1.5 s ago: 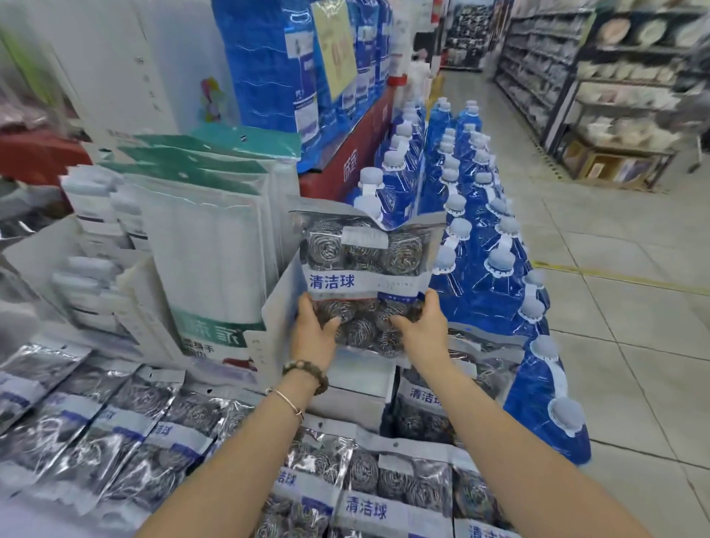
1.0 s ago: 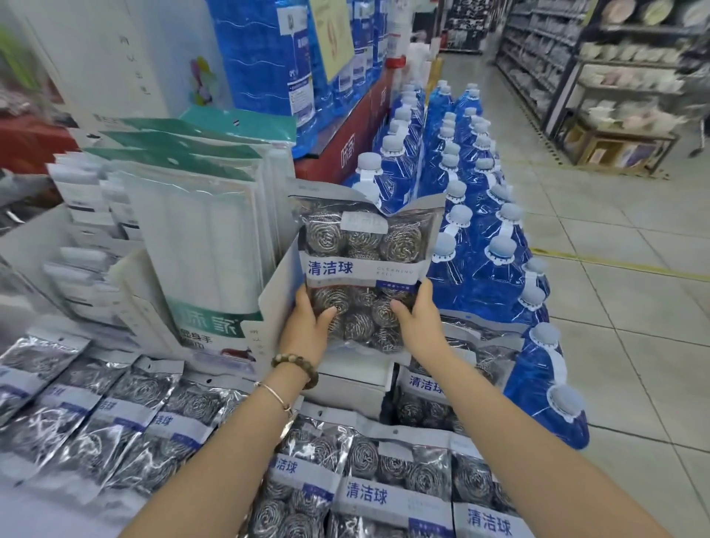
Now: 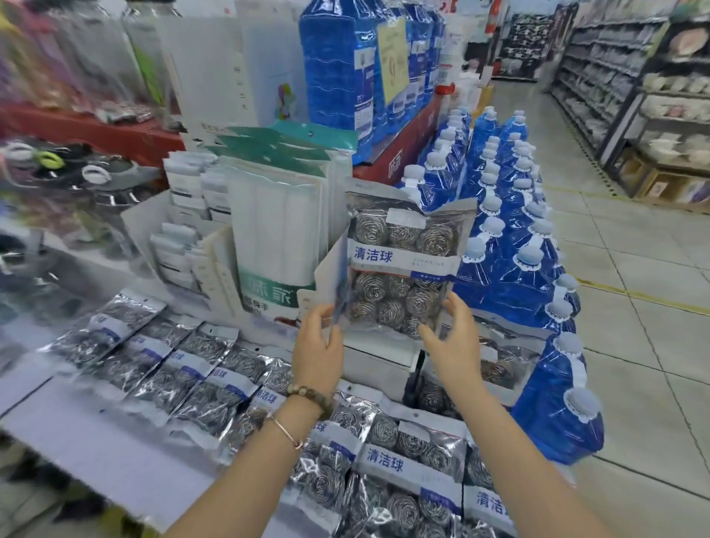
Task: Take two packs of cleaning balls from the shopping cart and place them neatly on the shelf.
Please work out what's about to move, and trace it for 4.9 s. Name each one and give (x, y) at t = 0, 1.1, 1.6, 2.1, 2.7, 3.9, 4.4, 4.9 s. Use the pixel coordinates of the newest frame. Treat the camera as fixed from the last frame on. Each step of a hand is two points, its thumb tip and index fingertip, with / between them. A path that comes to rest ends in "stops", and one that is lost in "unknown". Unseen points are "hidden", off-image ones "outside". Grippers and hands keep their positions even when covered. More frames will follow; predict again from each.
left hand: (336, 319)/(337, 306) outside outside outside outside outside outside outside
right hand: (421, 322)/(445, 288) outside outside outside outside outside outside outside

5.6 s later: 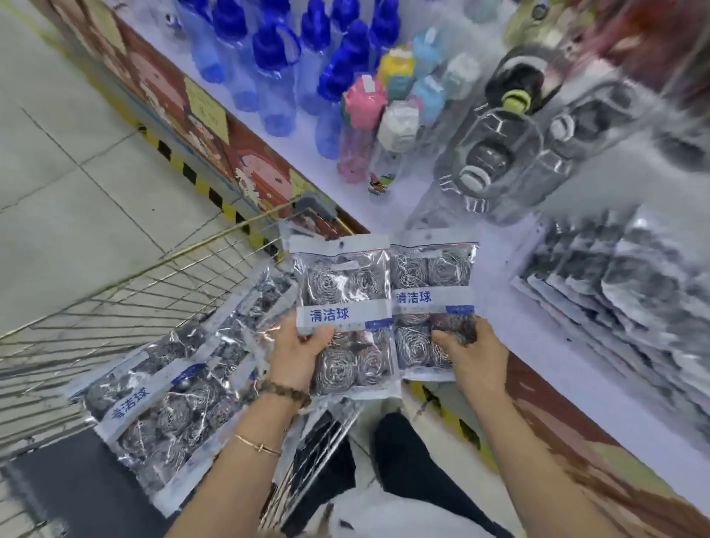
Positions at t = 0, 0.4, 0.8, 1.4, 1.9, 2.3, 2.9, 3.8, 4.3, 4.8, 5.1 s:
small pack of steel cleaning balls: (345, 316) (516, 334) (673, 374) outside (703, 314) outside (702, 317) (702, 314) (702, 314) hidden hidden
small pack of steel cleaning balls: (433, 303) (637, 367) outside outside outside outside outside outside hidden hidden hidden
left hand: (333, 322)/(326, 312) (510, 338)/(508, 317) (683, 381)/(678, 361) outside outside/(700, 291) outside outside (657, 328)/(618, 306) (466, 383)/(434, 361) (339, 426)/(312, 405) (296, 410)/(274, 397)
right hand: (433, 330)/(453, 324) (614, 389)/(636, 393) outside outside outside outside outside (687, 328)/(672, 303) (539, 348)/(520, 328) (396, 380)/(379, 362) (342, 360)/(329, 347)

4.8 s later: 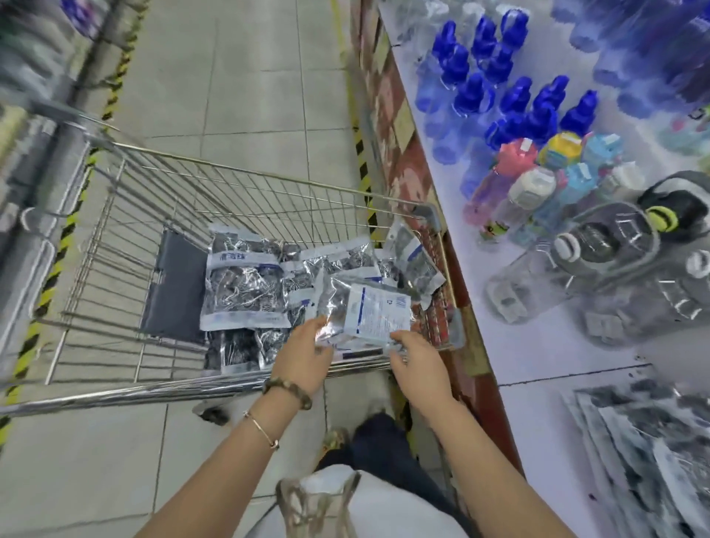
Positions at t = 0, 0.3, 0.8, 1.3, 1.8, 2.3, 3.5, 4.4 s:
large pack of steel cleaning balls: (244, 281) (244, 281) (246, 276) (254, 287) (260, 285) (263, 289) (265, 280) (416, 312)
large pack of steel cleaning balls: (342, 266) (342, 266) (342, 266) (342, 266) (342, 266) (342, 266) (350, 280) (502, 419)
small pack of steel cleaning balls: (366, 313) (366, 313) (351, 313) (355, 319) (358, 278) (324, 268) hidden hidden
left hand: (332, 341)/(326, 316) (313, 320)/(307, 304) (244, 304)/(232, 299) (247, 296)/(214, 305) (255, 294)/(229, 302) (268, 295)/(242, 304) (252, 287)/(236, 278) (392, 298)/(382, 296)
right hand: (392, 348)/(390, 330) (367, 318)/(365, 307) (373, 299)/(376, 286) (367, 298)/(380, 290) (374, 278)/(388, 276) (313, 287)/(316, 282) (359, 283)/(381, 289) (520, 452)/(542, 464)

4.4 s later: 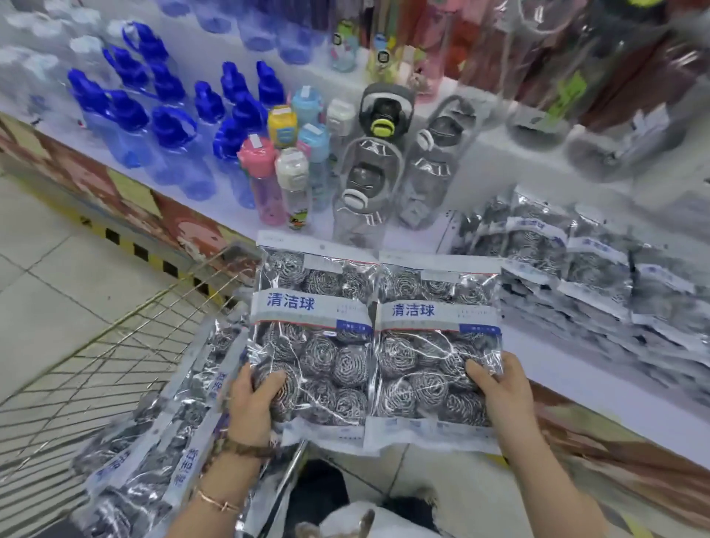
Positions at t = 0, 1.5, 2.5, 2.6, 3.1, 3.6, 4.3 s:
large pack of steel cleaning balls: (314, 342) outside outside outside outside outside outside
large pack of steel cleaning balls: (436, 351) outside outside outside outside outside outside
left hand: (287, 365)/(278, 369) outside outside outside outside outside outside
right hand: (463, 359)/(477, 348) outside outside outside outside outside outside

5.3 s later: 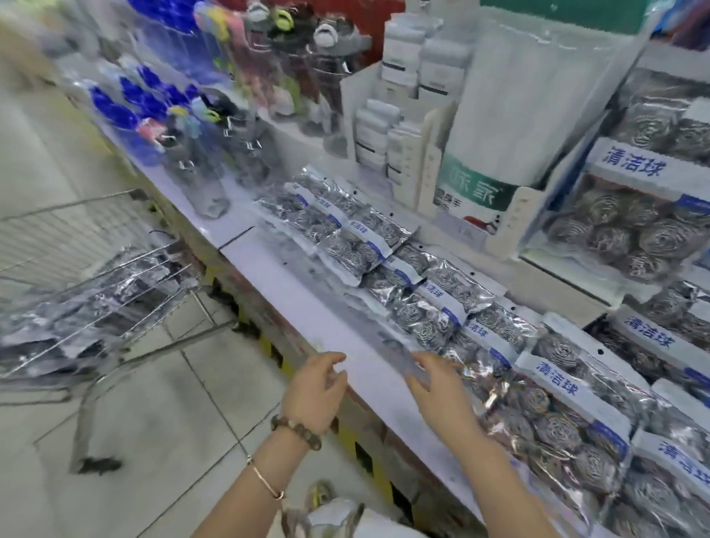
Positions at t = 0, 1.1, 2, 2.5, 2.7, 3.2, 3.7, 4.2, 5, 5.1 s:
large pack of steel cleaning balls: hidden (78, 319) (78, 319) (76, 320) (77, 320) (65, 308) (12, 268) outside (48, 213) (61, 209)
large pack of steel cleaning balls: hidden (126, 277) (126, 277) (125, 278) (134, 282) (122, 273) (96, 246) (56, 209) (96, 201) (101, 203)
left hand: (343, 368)/(345, 352) (75, 293)/(76, 289) (21, 288)/(19, 291) (65, 327)/(56, 346) (68, 321)/(57, 346) (55, 309)/(54, 324) outside outside outside/(10, 210) (4, 201)/(27, 208)
right hand: (405, 370)/(405, 348) (146, 245)/(145, 242) (77, 243)/(85, 243) (131, 267)/(144, 262) (132, 274)/(158, 260) (125, 265)/(130, 262) (96, 234)/(106, 230) (58, 200)/(60, 204) (98, 209)/(92, 203) (104, 213)/(91, 211)

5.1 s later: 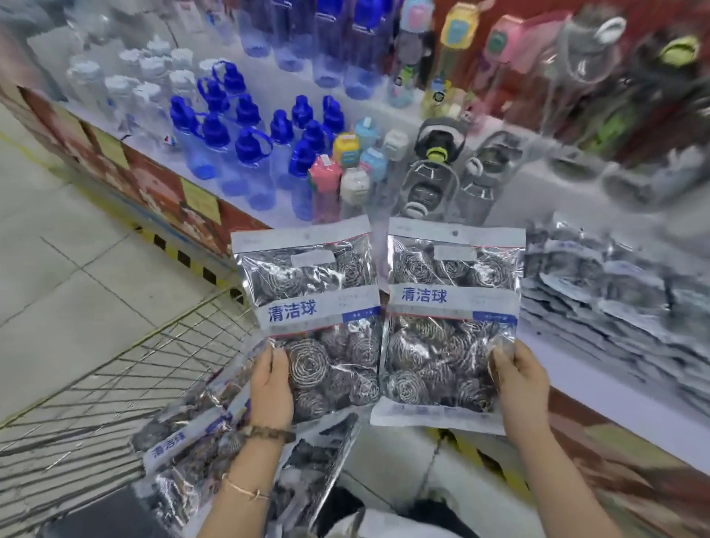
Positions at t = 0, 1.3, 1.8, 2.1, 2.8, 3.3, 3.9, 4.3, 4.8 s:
large pack of steel cleaning balls: (316, 324) outside outside outside outside outside outside outside outside
large pack of steel cleaning balls: (449, 324) outside outside outside outside outside outside outside outside
left hand: (283, 343)/(280, 336) outside outside outside outside outside outside outside outside
right hand: (495, 348)/(488, 350) outside outside outside outside outside outside outside outside

